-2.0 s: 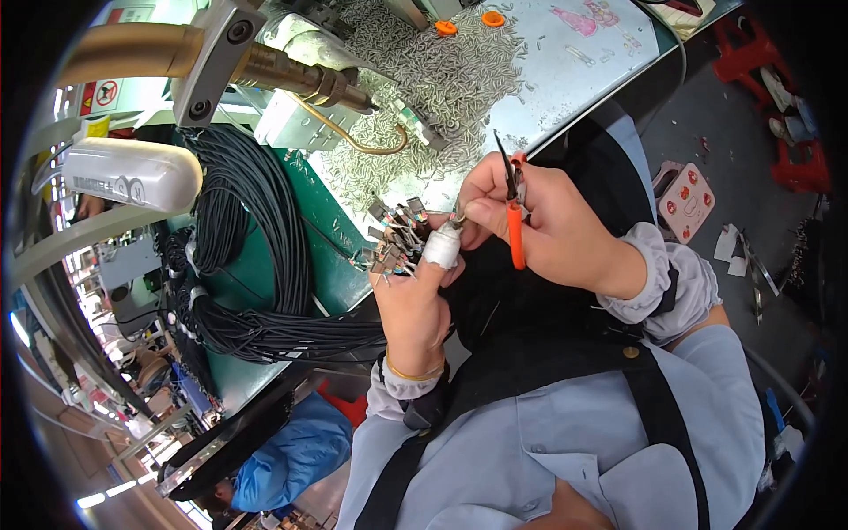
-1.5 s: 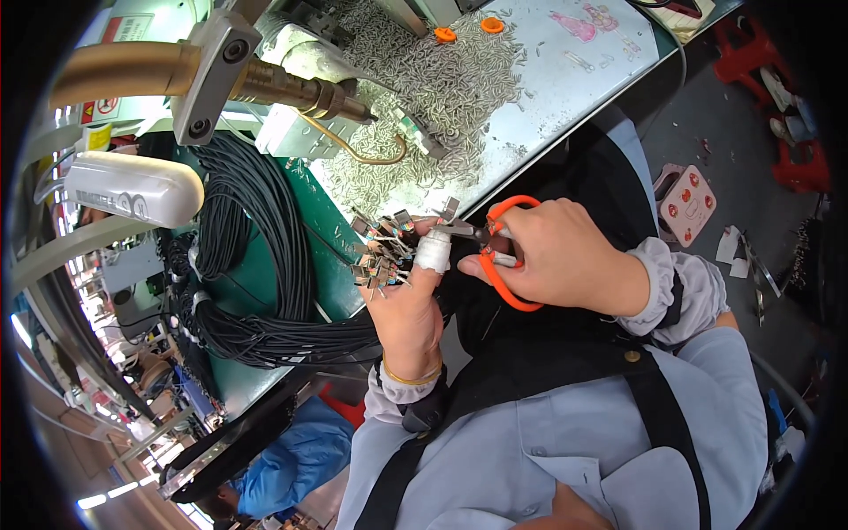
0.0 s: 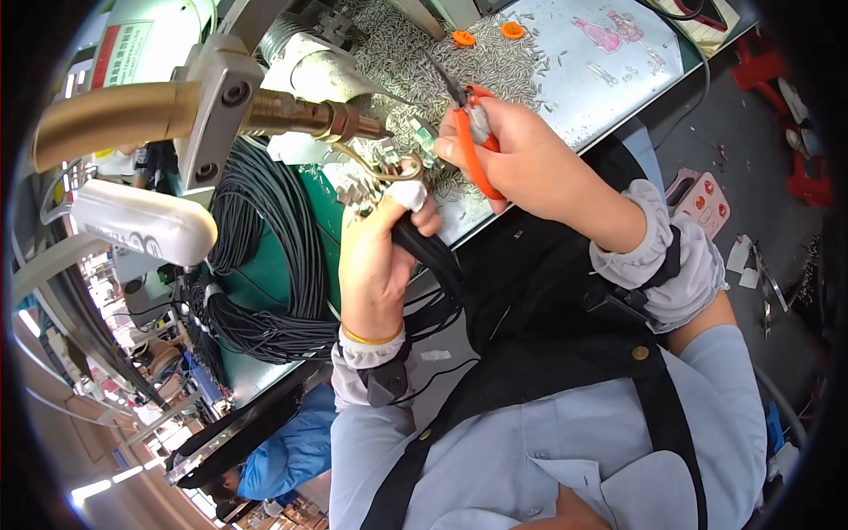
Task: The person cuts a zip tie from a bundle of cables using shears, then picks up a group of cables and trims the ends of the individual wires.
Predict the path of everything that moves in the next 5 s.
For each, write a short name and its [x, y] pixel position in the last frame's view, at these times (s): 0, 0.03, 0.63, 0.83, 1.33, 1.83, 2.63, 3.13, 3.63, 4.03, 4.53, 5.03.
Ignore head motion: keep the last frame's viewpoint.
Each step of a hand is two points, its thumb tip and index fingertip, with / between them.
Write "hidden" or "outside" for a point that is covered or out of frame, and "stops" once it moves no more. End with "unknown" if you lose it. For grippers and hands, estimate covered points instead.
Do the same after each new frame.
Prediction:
orange-handled shears: [469, 119] [476, 123] [482, 193] [508, 230] [537, 258] [512, 261] [513, 240] [540, 292] [563, 296] [556, 282] [534, 296] [552, 236]
bundle of black cables with metal connectors: [378, 199] [379, 200] [415, 279] [406, 266] [401, 264] [417, 280] [417, 274] [421, 270] [420, 285] [425, 287] [454, 291] [428, 290]
left hand: [403, 181]/[406, 171] [406, 189]/[410, 178] [463, 262]/[453, 238] [454, 260]/[438, 233] [418, 268]/[433, 231] [460, 267]/[439, 241] [463, 273]/[447, 244] [443, 274]/[456, 247] [457, 293]/[468, 266] [467, 293]/[462, 253] [489, 291]/[473, 264] [469, 279]/[446, 258]
right hand: [443, 148]/[452, 148] [450, 154]/[458, 153] [450, 250]/[460, 222] [470, 229]/[464, 203] [480, 252]/[468, 232] [480, 244]/[483, 234] [496, 242]/[493, 238] [500, 251]/[487, 244] [507, 247]/[504, 226] [504, 272]/[500, 263] [516, 260]/[512, 255] [500, 260]/[509, 257]

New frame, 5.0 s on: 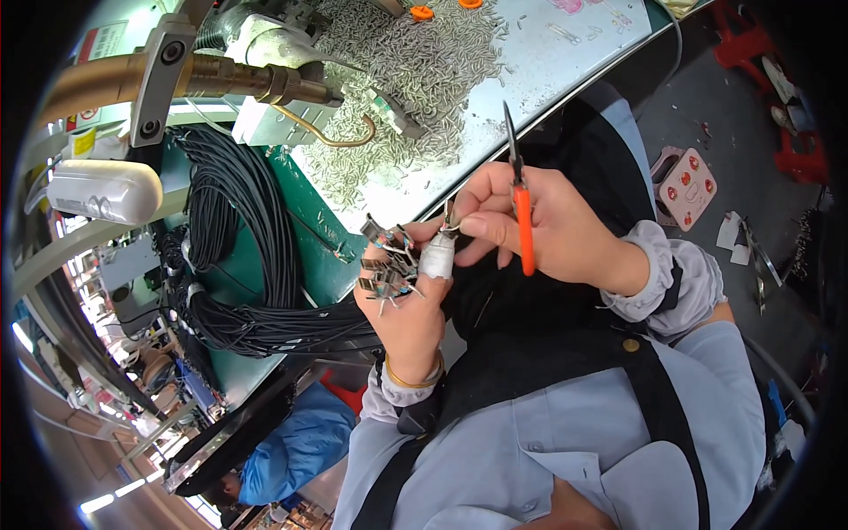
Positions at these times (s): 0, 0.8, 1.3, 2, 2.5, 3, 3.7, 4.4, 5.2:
orange-handled shears: [521, 196] [498, 143] [400, 79] [410, 82] [462, 149] [454, 168] [471, 243] [472, 224] [404, 78]
bundle of black cables with metal connectors: [394, 262] [354, 173] [342, 152] [335, 161] [368, 234] [368, 246] [383, 249] [366, 234] [341, 156]
left hand: [438, 251]/[413, 230] [365, 155]/[377, 142] [352, 136]/[365, 132] [364, 147]/[371, 139] [418, 225]/[411, 199] [417, 230]/[400, 210] [429, 228]/[412, 208] [411, 226]/[402, 201] [356, 141]/[359, 133]
right hand: [465, 223]/[477, 223] [455, 168]/[476, 176] [383, 105]/[408, 110] [391, 113]/[411, 113] [425, 185]/[435, 176] [428, 216]/[441, 240] [463, 210]/[446, 201] [466, 244]/[493, 223] [395, 107]/[406, 109]

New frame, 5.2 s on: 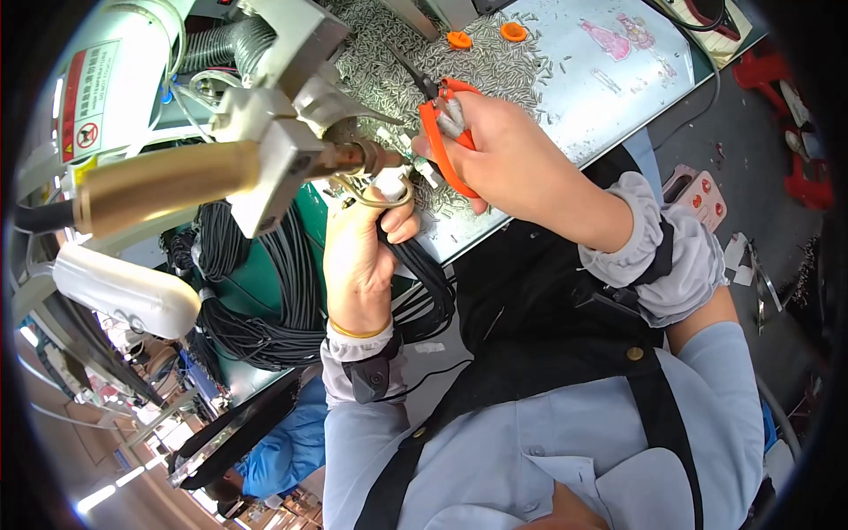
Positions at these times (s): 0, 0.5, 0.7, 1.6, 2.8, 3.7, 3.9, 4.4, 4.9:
orange-handled shears: [437, 113] [453, 125] [503, 165] [504, 256] [508, 308] [497, 268] [511, 247] [434, 112] [438, 116]
bundle of black cables with metal connectors: [368, 192] [363, 202] [375, 252] [398, 278] [409, 284] [395, 284] [383, 238] [363, 190] [365, 191]
left hand: [384, 177]/[387, 167] [397, 195]/[399, 179] [415, 237]/[411, 210] [443, 283]/[426, 253] [455, 282]/[444, 256] [442, 269]/[429, 252] [420, 226]/[416, 213] [385, 173]/[388, 161] [389, 181]/[389, 169]
right hand: [428, 146]/[438, 145] [433, 160]/[444, 157] [457, 199]/[472, 192] [461, 262]/[484, 259] [494, 269]/[471, 256] [485, 284]/[511, 279] [477, 263]/[504, 262] [416, 147]/[444, 148] [424, 150]/[435, 149]

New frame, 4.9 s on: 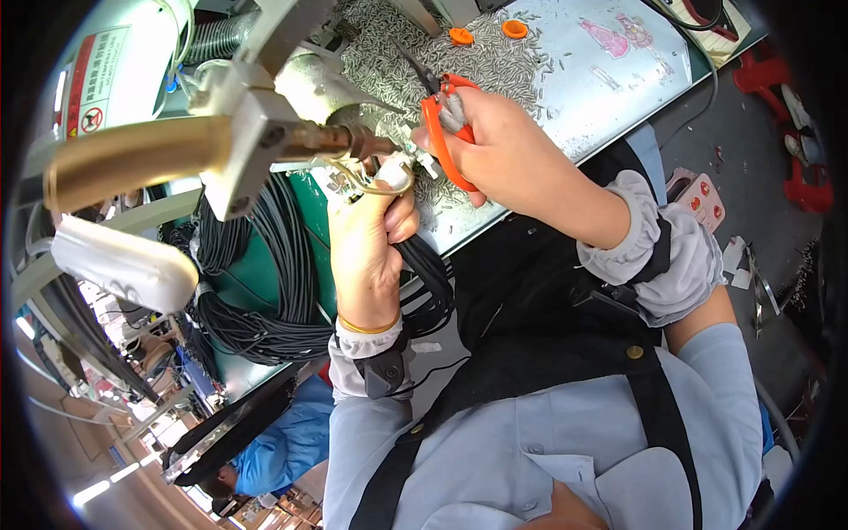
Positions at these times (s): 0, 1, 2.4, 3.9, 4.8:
orange-handled shears: [439, 109] [486, 257] [516, 224] [433, 114] [476, 252]
bundle of black cables with metal connectors: [364, 183] [393, 273] [416, 287] [364, 186] [411, 285]
left hand: [389, 173]/[389, 162] [437, 258]/[421, 241] [454, 258]/[438, 238] [383, 169]/[388, 158] [463, 264]/[451, 223]
right hand: [425, 142]/[435, 142] [461, 244]/[473, 238] [479, 238]/[478, 229] [439, 138]/[443, 140] [466, 222]/[474, 210]

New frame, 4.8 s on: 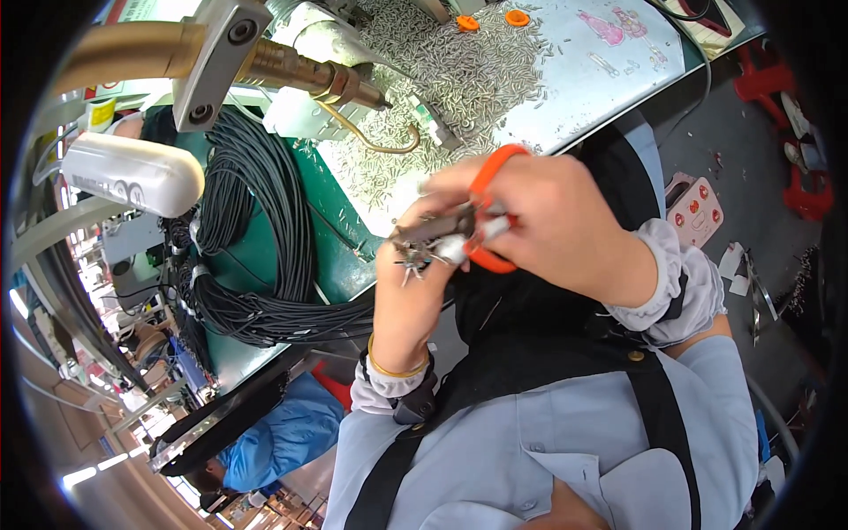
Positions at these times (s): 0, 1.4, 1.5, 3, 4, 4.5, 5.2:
orange-handled shears: [477, 219] [521, 247] [525, 233] [442, 92] [507, 159] [569, 235] [514, 233]
bundle of black cables with metal connectors: [412, 252] [426, 271] [425, 270] [371, 158] [390, 227] [392, 253] [394, 289]
left hand: [464, 235]/[453, 195] [460, 244]/[448, 224] [460, 243]/[446, 222] [393, 142]/[391, 137] [426, 209]/[427, 184] [423, 242]/[428, 204] [432, 288]/[435, 247]
right hand: [468, 189]/[476, 178] [492, 231]/[482, 219] [489, 228]/[481, 215] [439, 116]/[442, 121] [470, 170]/[479, 176] [572, 230]/[572, 229] [529, 239]/[519, 232]

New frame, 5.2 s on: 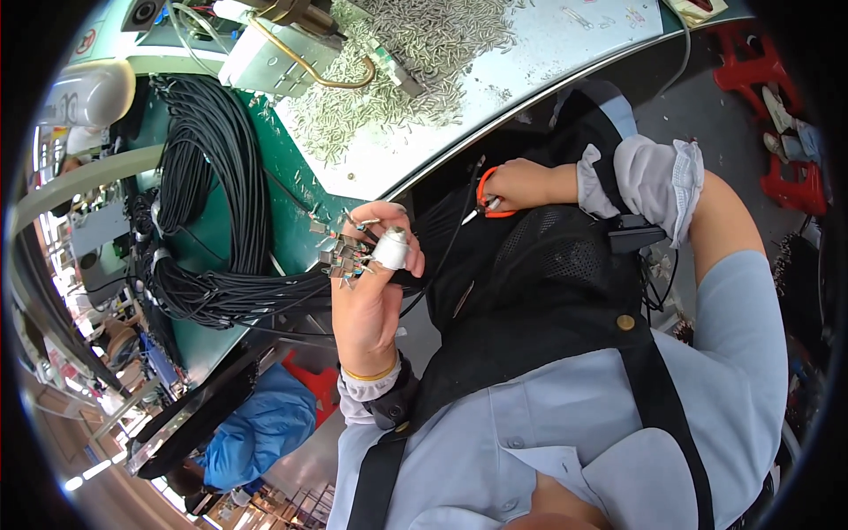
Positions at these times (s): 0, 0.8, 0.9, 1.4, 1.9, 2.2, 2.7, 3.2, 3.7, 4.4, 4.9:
orange-handled shears: [482, 204] [529, 157] [518, 151] [478, 136] [492, 229] [494, 223] [504, 188] [481, 199] [486, 102] [402, 50] [439, 70]
bundle of black cables with metal connectors: [348, 249] [412, 222] [404, 218] [389, 225] [363, 207] [367, 216] [399, 248] [345, 216] [329, 119] [327, 114] [325, 134]
left hand: [390, 246]/[394, 204] [458, 224]/[465, 204] [457, 231]/[461, 209] [420, 204]/[415, 183] [410, 210]/[402, 192] [431, 219]/[414, 192] [439, 216]/[416, 193] [413, 209]/[397, 184] [367, 105]/[364, 95] [347, 96]/[350, 96] [365, 129]/[369, 113]
right hand: [499, 210]/[488, 203] [475, 183]/[484, 177] [463, 174]/[475, 169] [442, 181]/[467, 212] [456, 191]/[444, 170] [462, 198]/[453, 179] [457, 187]/[458, 178] [462, 220]/[491, 198] [442, 116]/[458, 133] [399, 66]/[406, 72] [408, 87]/[424, 94]

